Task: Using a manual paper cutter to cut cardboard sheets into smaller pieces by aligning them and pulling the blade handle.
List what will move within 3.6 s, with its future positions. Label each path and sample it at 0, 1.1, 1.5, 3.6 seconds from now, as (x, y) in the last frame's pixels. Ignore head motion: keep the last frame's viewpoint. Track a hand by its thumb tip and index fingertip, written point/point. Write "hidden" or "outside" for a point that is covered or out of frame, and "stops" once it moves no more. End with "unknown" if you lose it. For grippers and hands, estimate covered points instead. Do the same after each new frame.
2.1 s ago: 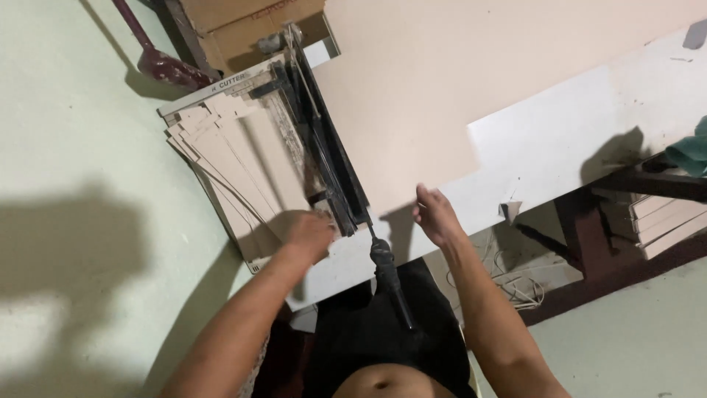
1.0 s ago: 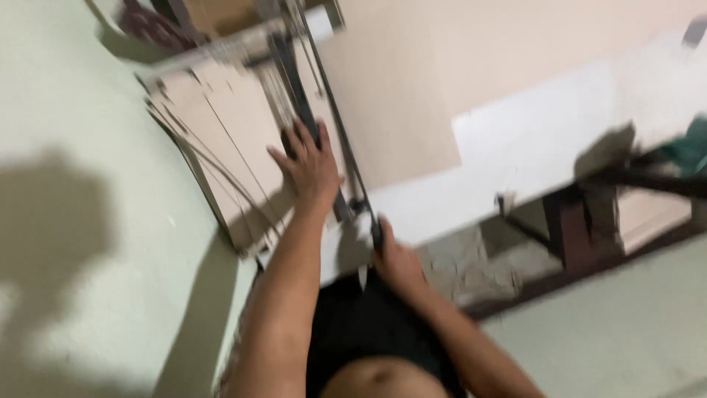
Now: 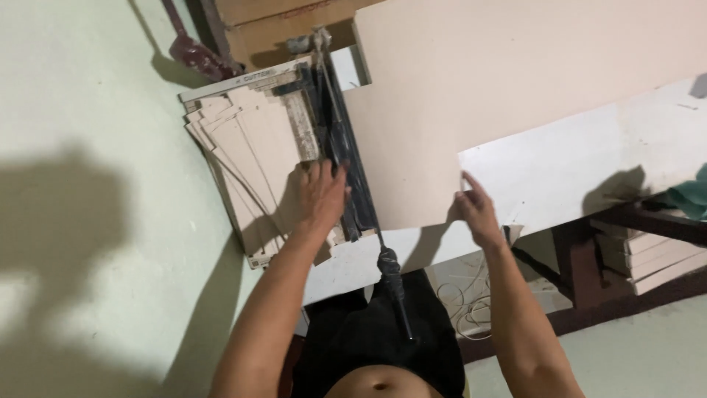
paper cutter blade arm with black handle: (388, 263) (377, 251) (386, 263) (386, 261)
short beige cardboard sheet: (403, 153) (384, 143) stops
left hand: (346, 191)/(340, 171) (351, 204)/(334, 148) (341, 178)/(347, 176) (330, 170)/(333, 162)
right hand: (458, 192)/(461, 172) (380, 266)/(384, 233) (404, 249)/(414, 214) (381, 273)/(403, 232)

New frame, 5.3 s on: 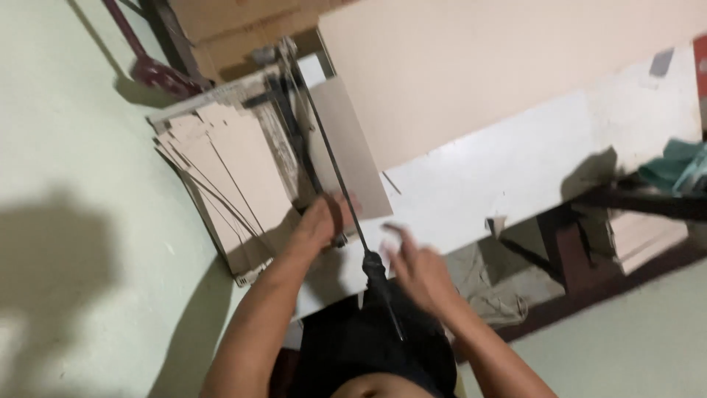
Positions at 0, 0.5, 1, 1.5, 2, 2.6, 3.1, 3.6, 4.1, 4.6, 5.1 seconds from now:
short beige cardboard sheet: (350, 149) (350, 162) (337, 146) (338, 147) (342, 147) (335, 162) (320, 151) (325, 153) (318, 140) (267, 172) (261, 172)
left hand: (354, 203)/(349, 200) (325, 209)/(325, 191) (336, 204)/(315, 151) (342, 209)/(321, 157) (324, 247)/(324, 244) (313, 225)/(314, 210) (330, 187)/(312, 151) (338, 204)/(308, 153) (338, 197)/(335, 166) (309, 244)/(310, 244) (383, 161)/(373, 145)
right hand: (380, 250)/(386, 222) (382, 218)/(380, 188) (378, 218)/(384, 196) (365, 282)/(379, 241) (360, 208)/(379, 192) (366, 206)/(364, 199) (356, 189)/(348, 191) (358, 280)/(385, 222) (363, 302)/(391, 242) (431, 266)/(430, 252) (452, 151)/(456, 150)

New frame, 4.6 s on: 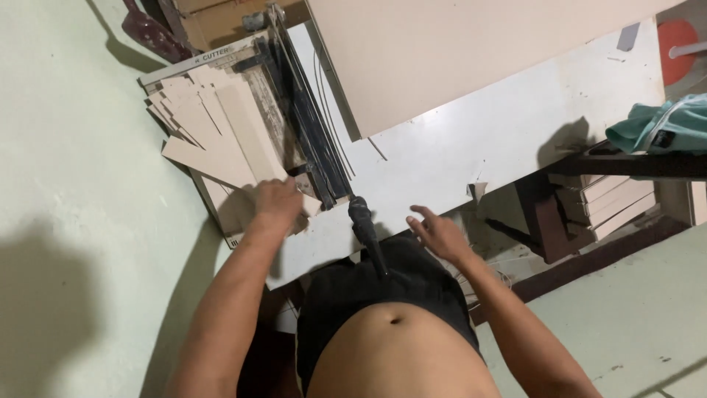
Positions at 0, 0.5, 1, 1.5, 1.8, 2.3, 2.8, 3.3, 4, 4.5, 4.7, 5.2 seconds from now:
long beige cardboard sheet: (475, 39) (475, 39) (475, 39) (487, 7) (491, 5) outside (488, 44) (476, 81) (456, 67) (459, 64) (459, 64) (474, 86)
beige cardboard strip: hidden hidden hidden hidden hidden hidden hidden hidden hidden (304, 119) (306, 115) (247, 143)
left hand: (294, 207)/(296, 207) (362, 116)/(353, 103) (372, 106)/(347, 103) (362, 94)/(349, 103) (358, 95)/(345, 97) (372, 73)/(363, 79) (329, 125)/(328, 113) (313, 184)/(308, 179) (322, 167)/(298, 114) (320, 167)/(298, 116) (329, 182)/(318, 147) (300, 204)/(299, 198)
right hand: (409, 219)/(410, 210) (427, 111)/(432, 114) (436, 81)/(436, 105) (437, 88)/(439, 98) (437, 84)/(437, 91) (439, 75)/(431, 105) (458, 128)/(457, 139) (399, 166)/(406, 186) (366, 160)/(370, 181) (357, 233)/(357, 198) (358, 241)/(375, 200) (405, 167)/(412, 178)

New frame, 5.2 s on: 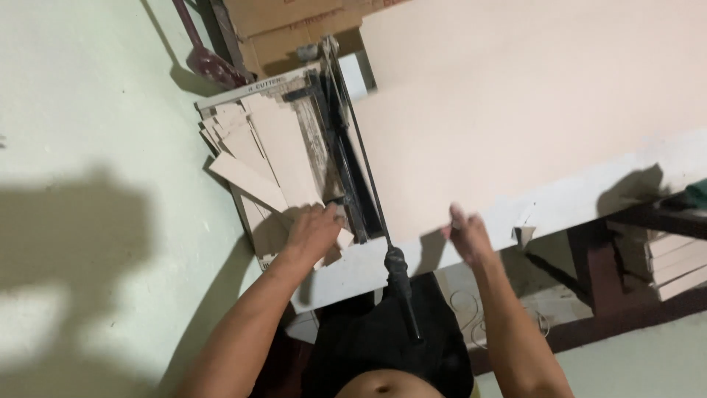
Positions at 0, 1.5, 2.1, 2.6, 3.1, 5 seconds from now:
long beige cardboard sheet: (536, 127) (536, 107) (523, 110) (529, 103) stops
beige cardboard strip: hidden (306, 162) (286, 151) (286, 151) (286, 151) hidden
beige cardboard strip: hidden hidden hidden (353, 145) (346, 139) (281, 145)
left hand: (335, 231)/(335, 224) (357, 239)/(352, 239) (367, 194)/(347, 147) (362, 200)/(343, 146) (378, 219)/(370, 219) (353, 162)/(358, 167)
right hand: (448, 201)/(453, 211) (459, 176)/(456, 187) (429, 189)/(424, 197) (383, 274)/(397, 235) (431, 218)/(430, 211) (409, 257)/(415, 222)

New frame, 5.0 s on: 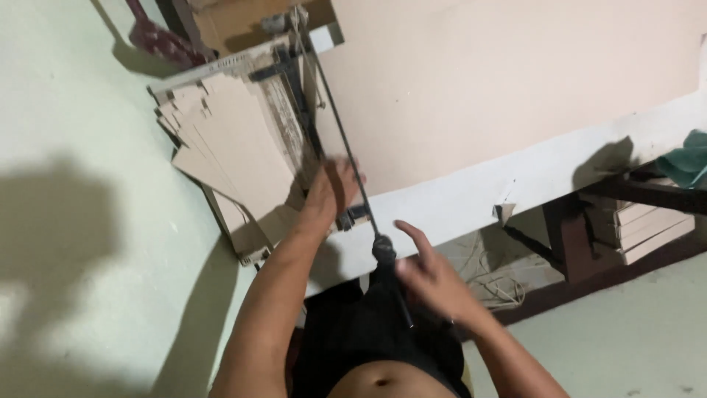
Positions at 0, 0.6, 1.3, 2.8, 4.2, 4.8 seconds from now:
long beige cardboard sheet: (508, 83) (513, 110) (504, 114) (505, 99) (490, 109) (500, 120)
beige cardboard strip: (328, 130) (262, 154) (256, 153) hidden hidden hidden
beige cardboard strip: hidden hidden hidden (301, 152) (261, 153) hidden
beige cardboard strip: hidden hidden hidden hidden (329, 135) (265, 157)
left hand: (334, 158)/(339, 163) (317, 200)/(319, 192) (349, 183)/(329, 136) (343, 228)/(336, 232) (345, 193)/(326, 140) (318, 237)/(319, 234)
right hand: (399, 259)/(402, 220) (444, 190)/(449, 197) (419, 194)/(416, 205) (439, 168)/(436, 182) (374, 277)/(386, 234) (439, 188)/(441, 199)

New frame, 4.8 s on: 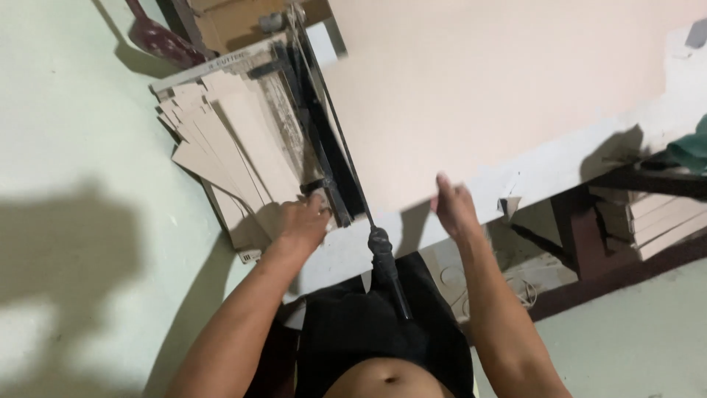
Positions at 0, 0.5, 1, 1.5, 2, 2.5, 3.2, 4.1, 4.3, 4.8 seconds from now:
long beige cardboard sheet: (497, 102) (480, 90) (479, 91) (479, 91) (474, 105) (472, 88) (472, 88) (459, 84) stops
beige cardboard strip: (261, 149) (248, 137) (248, 137) hidden hidden hidden hidden hidden hidden hidden
beige cardboard strip: hidden hidden (324, 119) (284, 146) (248, 137) (248, 137) (248, 137) hidden hidden hidden
beige cardboard strip: hidden hidden hidden hidden hidden hidden (321, 126) (252, 133) stops
left hand: (316, 228)/(317, 225) (345, 183)/(318, 128) (342, 184)/(318, 128) (339, 218)/(333, 229) (327, 171)/(315, 146) (340, 179)/(317, 122) (357, 205)/(350, 198) (346, 185)/(322, 131) (342, 185)/(320, 131) (354, 191)/(335, 153)
right hand: (438, 175)/(440, 186) (400, 174)/(398, 192) (373, 250)/(378, 216) (427, 161)/(420, 181) (409, 192)/(407, 199) (378, 216)/(387, 203) (412, 199)/(427, 192) (409, 170)/(409, 188) (377, 222)/(392, 193) (375, 272)/(395, 220)

